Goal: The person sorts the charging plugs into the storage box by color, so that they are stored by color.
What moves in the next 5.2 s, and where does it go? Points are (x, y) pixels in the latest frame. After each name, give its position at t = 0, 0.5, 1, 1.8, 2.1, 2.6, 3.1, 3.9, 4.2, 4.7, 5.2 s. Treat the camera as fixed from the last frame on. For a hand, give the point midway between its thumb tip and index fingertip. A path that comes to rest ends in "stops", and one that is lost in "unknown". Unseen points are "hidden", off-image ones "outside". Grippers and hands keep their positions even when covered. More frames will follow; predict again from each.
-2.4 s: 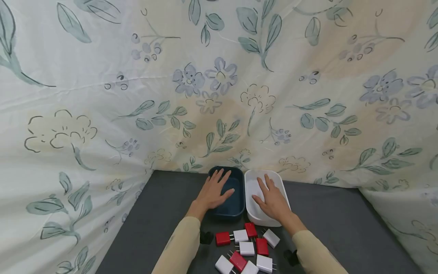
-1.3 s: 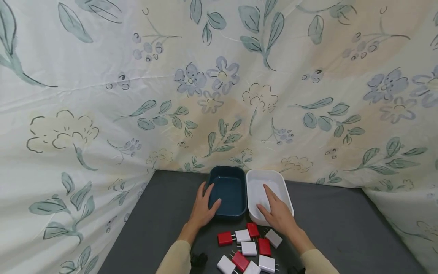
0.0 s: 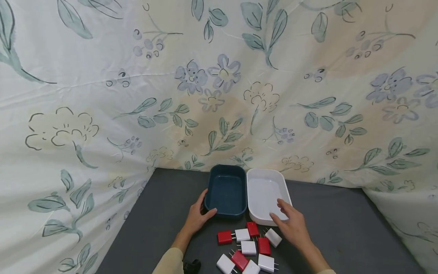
right hand: (276, 208) (278, 214) (283, 223) (283, 235) (281, 239) (281, 241) (280, 241) (282, 241) (282, 240) (282, 237) (281, 233)

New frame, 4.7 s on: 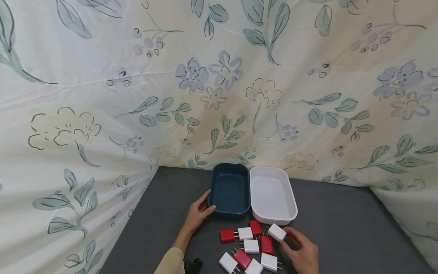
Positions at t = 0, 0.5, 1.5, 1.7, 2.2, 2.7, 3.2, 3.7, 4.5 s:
white charging plug: (277, 232) (276, 228) (275, 219) (275, 219) (274, 217) (273, 214) (273, 212) (273, 209) (273, 202)
right hand: (285, 236) (284, 232) (282, 223) (283, 222) (282, 219) (281, 217) (280, 214) (281, 211) (281, 205)

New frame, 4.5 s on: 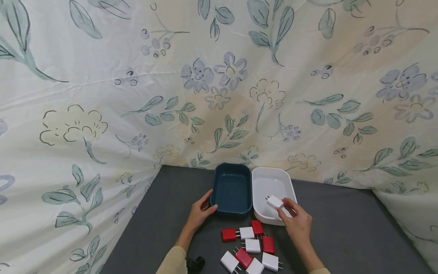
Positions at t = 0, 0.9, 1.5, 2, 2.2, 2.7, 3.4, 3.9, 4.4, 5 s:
white charging plug: (275, 202) (275, 198) (275, 194) (275, 190) (274, 189) (274, 185) (280, 202) stops
right hand: (283, 205) (282, 199) (283, 196) (283, 191) (281, 191) (281, 187) (286, 187) (285, 190) (284, 193) (285, 196)

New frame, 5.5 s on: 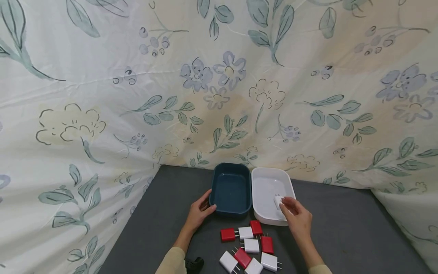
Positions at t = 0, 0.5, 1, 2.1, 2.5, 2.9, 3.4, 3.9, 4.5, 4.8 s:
right hand: (284, 201) (284, 205) (286, 208) (285, 218) (284, 223) (280, 227) (277, 234) (273, 238) (271, 241) (271, 241)

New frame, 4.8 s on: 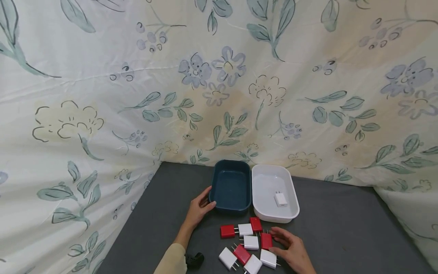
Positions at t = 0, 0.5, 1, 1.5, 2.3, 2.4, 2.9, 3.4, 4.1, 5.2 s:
red charging plug: (266, 241) (267, 240) (267, 240) (266, 240) (266, 240) (266, 239) (265, 238) (262, 235) (257, 230) (251, 219)
right hand: (271, 239) (271, 238) (271, 239) (270, 239) (271, 238) (271, 238) (270, 237) (267, 234) (262, 230) (256, 218)

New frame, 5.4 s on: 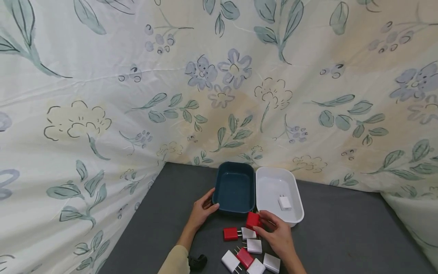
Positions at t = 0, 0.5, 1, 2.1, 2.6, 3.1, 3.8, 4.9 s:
red charging plug: (253, 221) (250, 217) (247, 212) (240, 205) (237, 201) (235, 198) (232, 195) (228, 193)
right hand: (258, 219) (255, 216) (253, 211) (246, 203) (242, 200) (240, 196) (237, 193) (233, 188)

